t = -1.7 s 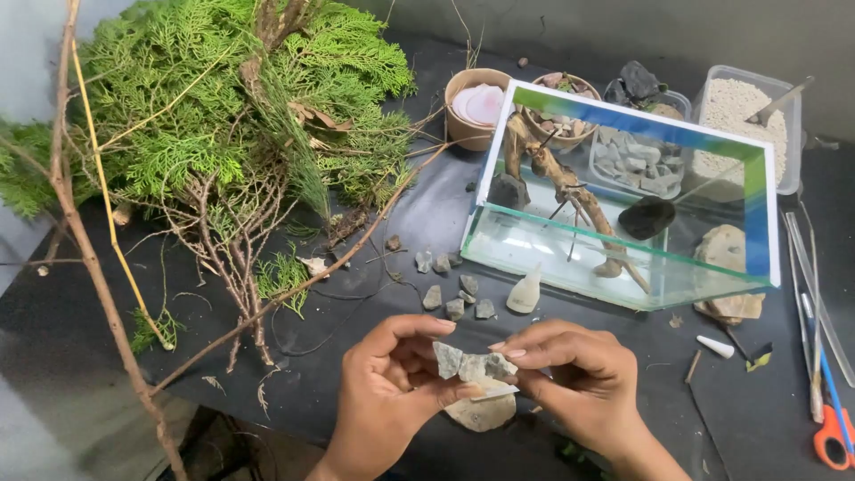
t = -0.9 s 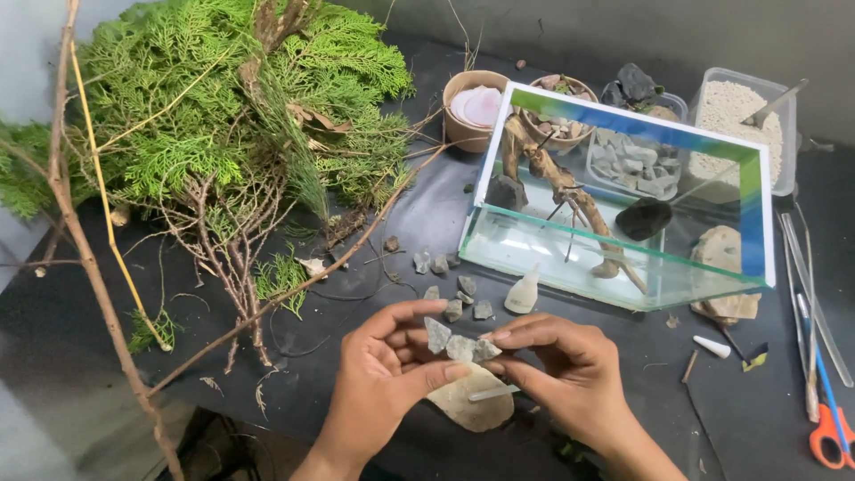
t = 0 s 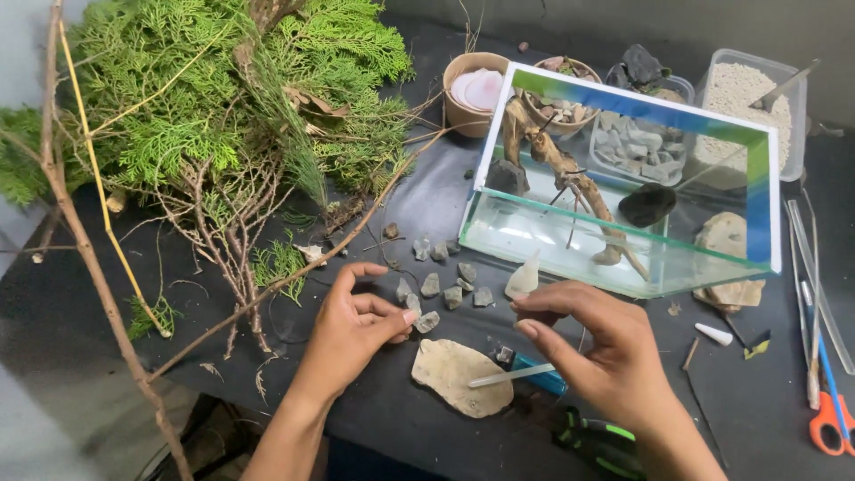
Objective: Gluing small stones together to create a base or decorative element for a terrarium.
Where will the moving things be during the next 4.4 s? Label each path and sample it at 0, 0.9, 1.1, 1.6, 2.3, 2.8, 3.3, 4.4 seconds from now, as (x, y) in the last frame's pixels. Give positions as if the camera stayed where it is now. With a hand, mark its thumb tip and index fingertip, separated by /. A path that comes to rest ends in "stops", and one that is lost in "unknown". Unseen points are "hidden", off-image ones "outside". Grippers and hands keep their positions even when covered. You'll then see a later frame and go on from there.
translucent hot glue stick: (510, 375) (518, 361) (528, 349) (387, 328) (435, 342) (444, 346) (457, 346) (460, 350)
blue lighter: (532, 370) (532, 370) (532, 370) (516, 362) (521, 334) (497, 341) stops
left hand: (413, 315)/(388, 276) (414, 300)/(389, 282) (398, 307)/(401, 288) (391, 330)/(393, 302) (444, 347)/(448, 326) (444, 352)/(449, 331) (451, 354)/(455, 332) (454, 354)/(454, 340)
right hand: (524, 327)/(519, 305) (531, 368)/(529, 361) (542, 353)/(539, 350) (519, 369)/(521, 346) (524, 337)/(502, 338) (492, 324)/(502, 362) (507, 321)/(502, 358) (503, 318)/(505, 357)

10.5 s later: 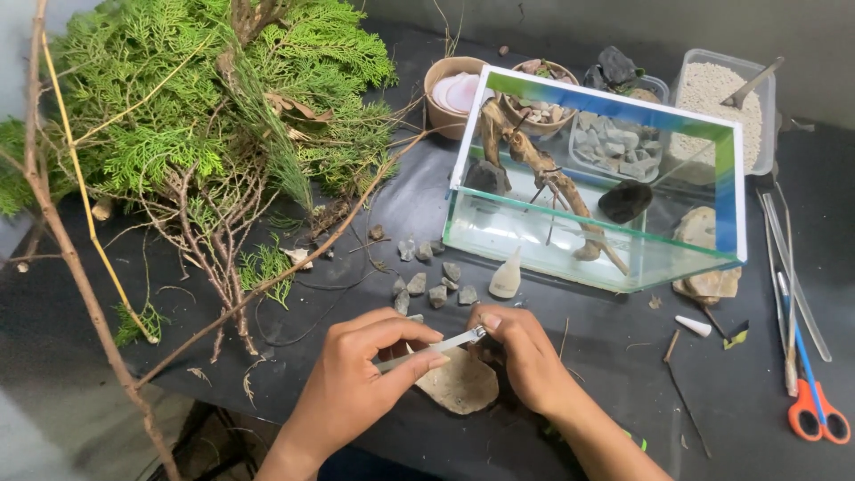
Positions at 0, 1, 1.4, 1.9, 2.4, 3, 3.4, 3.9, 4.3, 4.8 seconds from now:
translucent hot glue stick: (429, 350) (425, 346) (425, 345) (426, 346) (430, 349) (397, 318) (406, 328) (483, 312) (491, 305) (468, 317)
blue lighter: (481, 334) (478, 335) (477, 336) (478, 336) (480, 334) (457, 337) (482, 337) stops
left hand: (441, 356)/(441, 339) (438, 351)/(433, 342) (440, 351)/(431, 343) (440, 352)/(436, 341) (439, 352)/(444, 347) (397, 318)/(407, 316) (401, 311)/(413, 296) (398, 285)/(390, 268) (403, 300)/(399, 269) (415, 308)/(418, 278)
right hand: (486, 312)/(485, 354) (485, 314)/(484, 356) (483, 316)/(486, 354) (484, 314)/(489, 354) (485, 313)/(487, 353) (465, 337)/(455, 338) (451, 366)/(464, 345) (486, 325)/(478, 309) (498, 318)/(490, 301) (488, 324)/(473, 305)

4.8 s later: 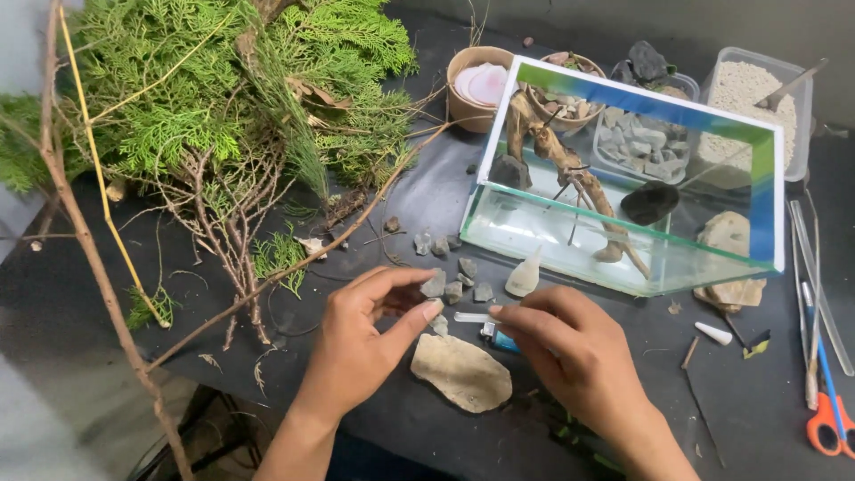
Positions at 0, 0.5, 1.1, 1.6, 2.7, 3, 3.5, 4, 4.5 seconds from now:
cluster of glued gray stones: (436, 302) (461, 308) (471, 312) (471, 310) (470, 308) (462, 304) (480, 329) (491, 331) (494, 334)
translucent hot glue stick: (489, 318) (505, 324) (511, 327) (492, 328) (530, 323) (533, 313) (516, 341) (549, 326) (590, 348)
left hand: (436, 306)/(438, 276) (461, 315)/(460, 283) (470, 318)/(472, 289) (468, 314)/(470, 286) (466, 315)/(468, 286) (455, 308)/(449, 273) (466, 340)/(464, 299) (472, 344)/(465, 308) (484, 363)/(463, 334)
right hand: (509, 326)/(495, 306) (521, 321)/(492, 318) (525, 321)/(490, 319) (527, 315)/(504, 319) (526, 317)/(502, 317) (540, 322)/(530, 294) (532, 342)/(520, 323) (545, 331)/(538, 298) (529, 351)/(522, 318)

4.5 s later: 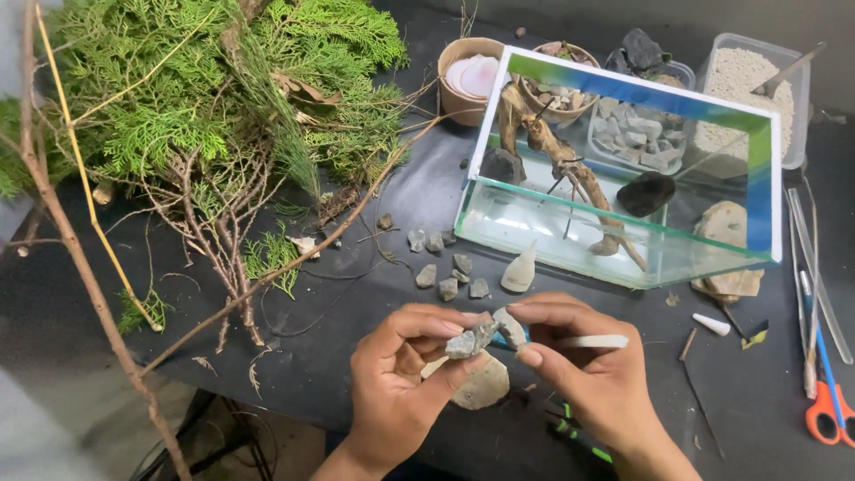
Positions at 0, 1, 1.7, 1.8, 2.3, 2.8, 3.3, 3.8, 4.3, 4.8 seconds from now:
cluster of glued gray stones: (484, 333) (489, 336) (504, 348) (502, 350) (499, 401) (506, 410) (500, 410) (502, 391) (469, 378) (440, 347)
translucent hot glue stick: (585, 342) (586, 348) (598, 349) (592, 348) (594, 319) (468, 311) (486, 302) (507, 304) (512, 304) (569, 316)
left hand: (477, 360)/(455, 331) (475, 364)/(461, 353) (489, 353)/(474, 314) (491, 353)/(479, 314) (484, 389)/(494, 345) (481, 408)/(506, 358) (476, 400)/(495, 358) (488, 391)/(483, 339) (454, 364)/(459, 323) (429, 335)/(434, 297)
right hand: (524, 347)/(516, 313) (524, 345)/(516, 308) (527, 336)/(520, 320) (524, 339)/(517, 321) (569, 312)/(542, 294) (486, 353)/(464, 300) (507, 318)/(491, 295) (533, 325)/(518, 302) (526, 318)/(518, 298) (561, 325)/(550, 315)

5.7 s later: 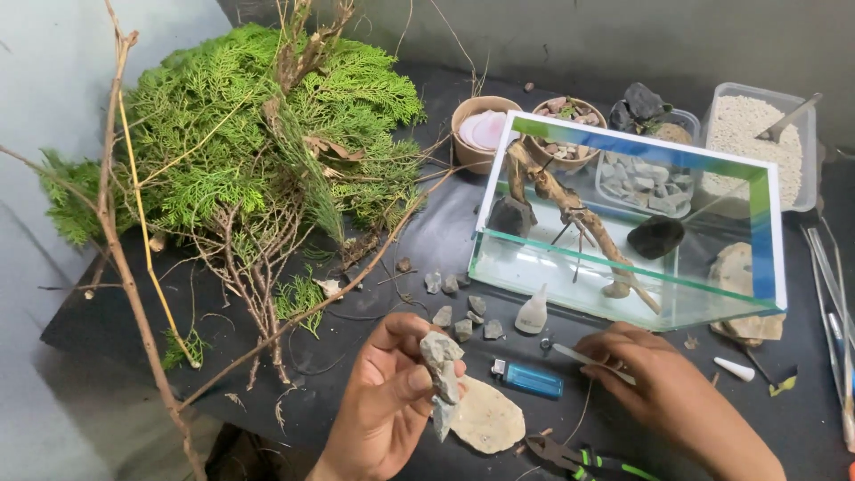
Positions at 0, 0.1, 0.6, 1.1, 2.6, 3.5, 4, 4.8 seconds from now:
cluster of glued gray stones: (444, 379) (445, 382) (476, 392) (435, 365) (530, 448) (536, 404) (542, 408) (539, 421)
translucent hot glue stick: (590, 362) (586, 361) (579, 362) (538, 368) hidden hidden hidden hidden
left hand: (426, 367)/(424, 329) (433, 376)/(424, 333) (455, 379)/(456, 334) (419, 358)/(418, 320) (506, 439)/(522, 400) (512, 394)/(524, 343) (523, 402)/(535, 356) (498, 416)/(527, 374)
right hand: (587, 374)/(579, 358) (583, 372)/(573, 356) (576, 370)/(565, 352) (554, 384)/(535, 366) (520, 412)/(522, 412) (563, 456)/(560, 397) (602, 458)/(570, 403) (598, 463)/(578, 413)

